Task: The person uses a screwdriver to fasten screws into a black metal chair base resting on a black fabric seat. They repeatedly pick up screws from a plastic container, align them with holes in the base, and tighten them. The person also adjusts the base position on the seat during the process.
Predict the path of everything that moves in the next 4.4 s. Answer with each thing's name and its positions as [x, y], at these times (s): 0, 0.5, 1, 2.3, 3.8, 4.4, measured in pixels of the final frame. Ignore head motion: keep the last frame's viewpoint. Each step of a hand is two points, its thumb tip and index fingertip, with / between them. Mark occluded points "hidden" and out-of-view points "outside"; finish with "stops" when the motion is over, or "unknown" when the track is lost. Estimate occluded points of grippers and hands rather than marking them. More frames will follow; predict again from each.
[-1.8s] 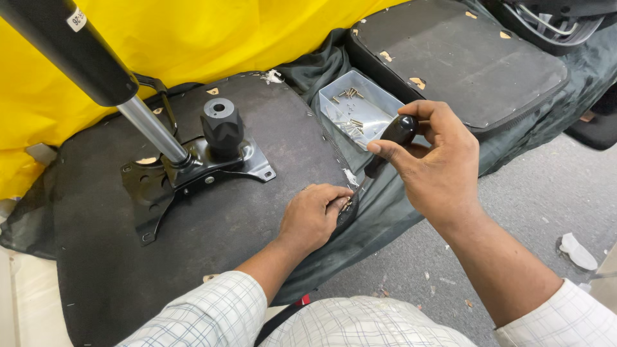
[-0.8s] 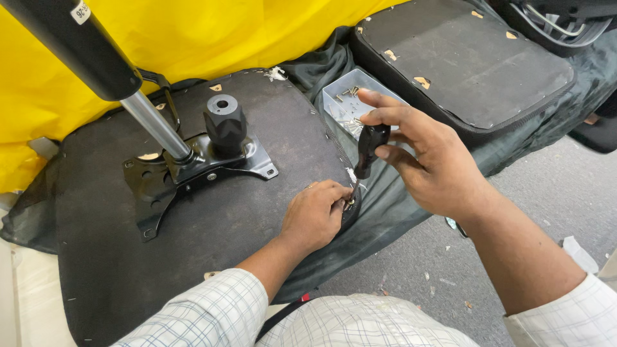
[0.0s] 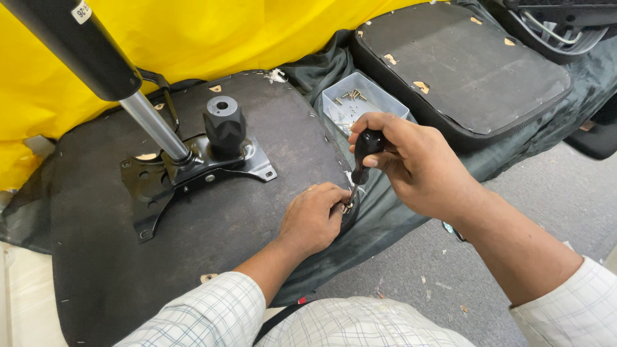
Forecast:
black-handled screwdriver: [363, 162] [372, 156] [330, 183] [306, 186] [288, 207] [282, 216]
brass screw: [347, 206] [348, 203] [365, 200] stops
brass screw: hidden hidden [308, 227] [296, 229] [297, 240] [289, 249]
left hand: [341, 206]/[347, 200] [340, 206]/[350, 197] [307, 222]/[313, 214] [297, 228]/[302, 223] [305, 239]/[305, 235] [304, 241]/[303, 237]
right hand: [371, 161]/[358, 133] [375, 143]/[371, 114] [330, 178]/[326, 145] [303, 185]/[298, 146] [265, 176]/[278, 200] [274, 164]/[279, 196]

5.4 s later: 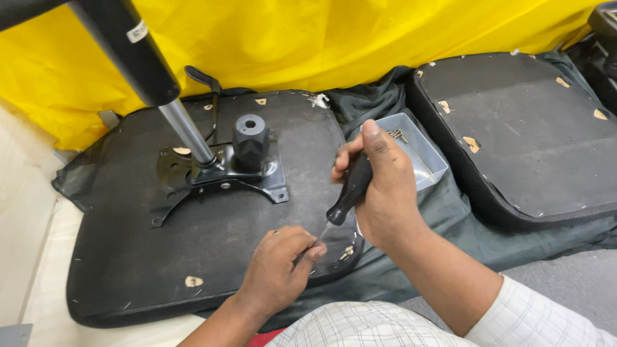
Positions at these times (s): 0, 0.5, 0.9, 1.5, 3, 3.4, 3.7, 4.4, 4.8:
black-handled screwdriver: [347, 199] [365, 154] [344, 152] [347, 149] [112, 251] [149, 250] stops
brass screw: hidden hidden hidden hidden [174, 272] [172, 287] [172, 286] [169, 290] [165, 294]
left hand: [321, 249]/[314, 248] [368, 179]/[358, 187] [357, 176]/[346, 187] [360, 177]/[346, 187] [126, 278]/[130, 288] [148, 280]/[147, 286] [148, 283]/[147, 287] [147, 284]/[145, 290] [149, 286]/[148, 299]
right hand: [375, 126]/[353, 150] [400, 143]/[389, 143] [367, 172]/[363, 168] [363, 182]/[364, 178] [178, 275]/[176, 266] [182, 287]/[180, 277] [179, 286]/[179, 276] [173, 292]/[172, 283] [166, 305]/[170, 278]

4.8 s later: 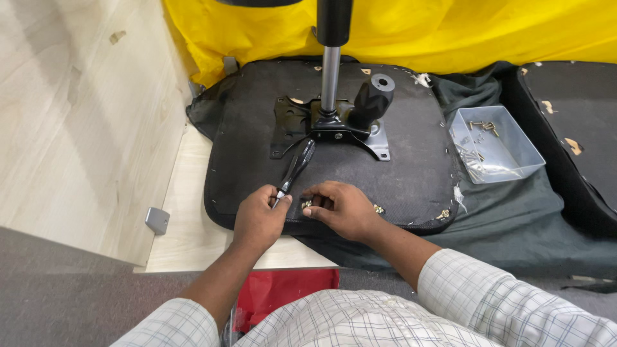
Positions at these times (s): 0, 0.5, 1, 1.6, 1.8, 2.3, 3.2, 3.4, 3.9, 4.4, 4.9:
black-handled screwdriver: [293, 173] [342, 164] [376, 161] [370, 167] [370, 167] [366, 167] [365, 167] [365, 167] [368, 168] [381, 159] [348, 159]
left hand: [288, 197]/[282, 208] [320, 182]/[323, 173] [316, 203]/[323, 179] [311, 207]/[309, 198] [310, 207]/[312, 196] [310, 205]/[312, 193] [305, 204]/[308, 198] [307, 207]/[309, 201] [307, 212]/[310, 199] [316, 218]/[309, 199] [313, 214]/[309, 202]
right hand: [305, 212]/[305, 196] [339, 176]/[337, 162] [382, 157]/[407, 153] [382, 158]/[407, 156] [383, 158]/[410, 154] [379, 157]/[402, 153] [379, 157]/[403, 152] [378, 158]/[400, 152] [382, 158]/[403, 153] [383, 153]/[431, 132] [340, 160]/[381, 117]

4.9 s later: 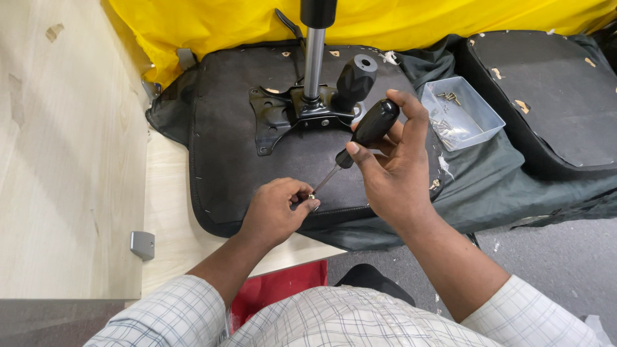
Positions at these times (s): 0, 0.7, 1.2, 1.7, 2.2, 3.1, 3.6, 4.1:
black-handled screwdriver: [359, 143] [339, 146] [332, 154] [328, 153] [327, 151] [316, 155] [322, 158] [315, 166]
right hand: [349, 146]/[390, 97] [351, 130]/[358, 93] [334, 132]/[346, 116] [326, 148]/[328, 123] [335, 138]/[337, 124] [327, 142]/[332, 133] [337, 137]/[335, 128] [319, 148]/[322, 139]

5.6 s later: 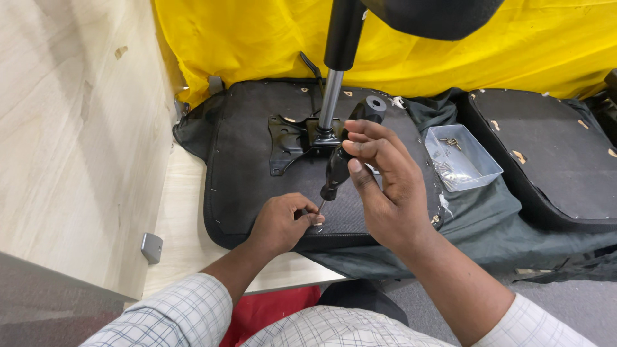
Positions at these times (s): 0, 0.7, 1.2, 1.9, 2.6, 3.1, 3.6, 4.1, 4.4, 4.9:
right hand: [351, 164]/[348, 157] [341, 170]/[345, 162] [335, 166]/[357, 157] [343, 162]/[349, 143] [349, 166]/[347, 149] [333, 161]/[343, 149] [329, 165]/[346, 153] [318, 166]/[337, 152] [335, 151]/[336, 148] [344, 153]/[341, 149]

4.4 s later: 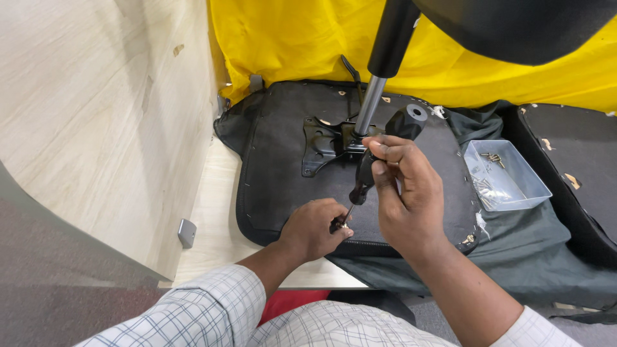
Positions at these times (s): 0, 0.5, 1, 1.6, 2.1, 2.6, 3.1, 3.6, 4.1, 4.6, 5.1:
left hand: [351, 234]/[344, 222] [351, 234]/[343, 224] [353, 235]/[345, 222] [353, 235]/[346, 221] [352, 233]/[344, 221] [350, 234]/[344, 223] [353, 224]/[348, 218] [351, 228]/[346, 223] [351, 238]/[346, 227] [346, 250]/[351, 222] [347, 242]/[348, 227]
right hand: [374, 160]/[375, 156] [382, 162]/[380, 157] [377, 165]/[375, 153] [373, 158]/[365, 146] [364, 169]/[361, 159] [352, 163]/[370, 153] [353, 171]/[364, 160] [367, 171]/[357, 152] [370, 176]/[369, 157] [381, 171]/[371, 156] [370, 167]/[377, 156]

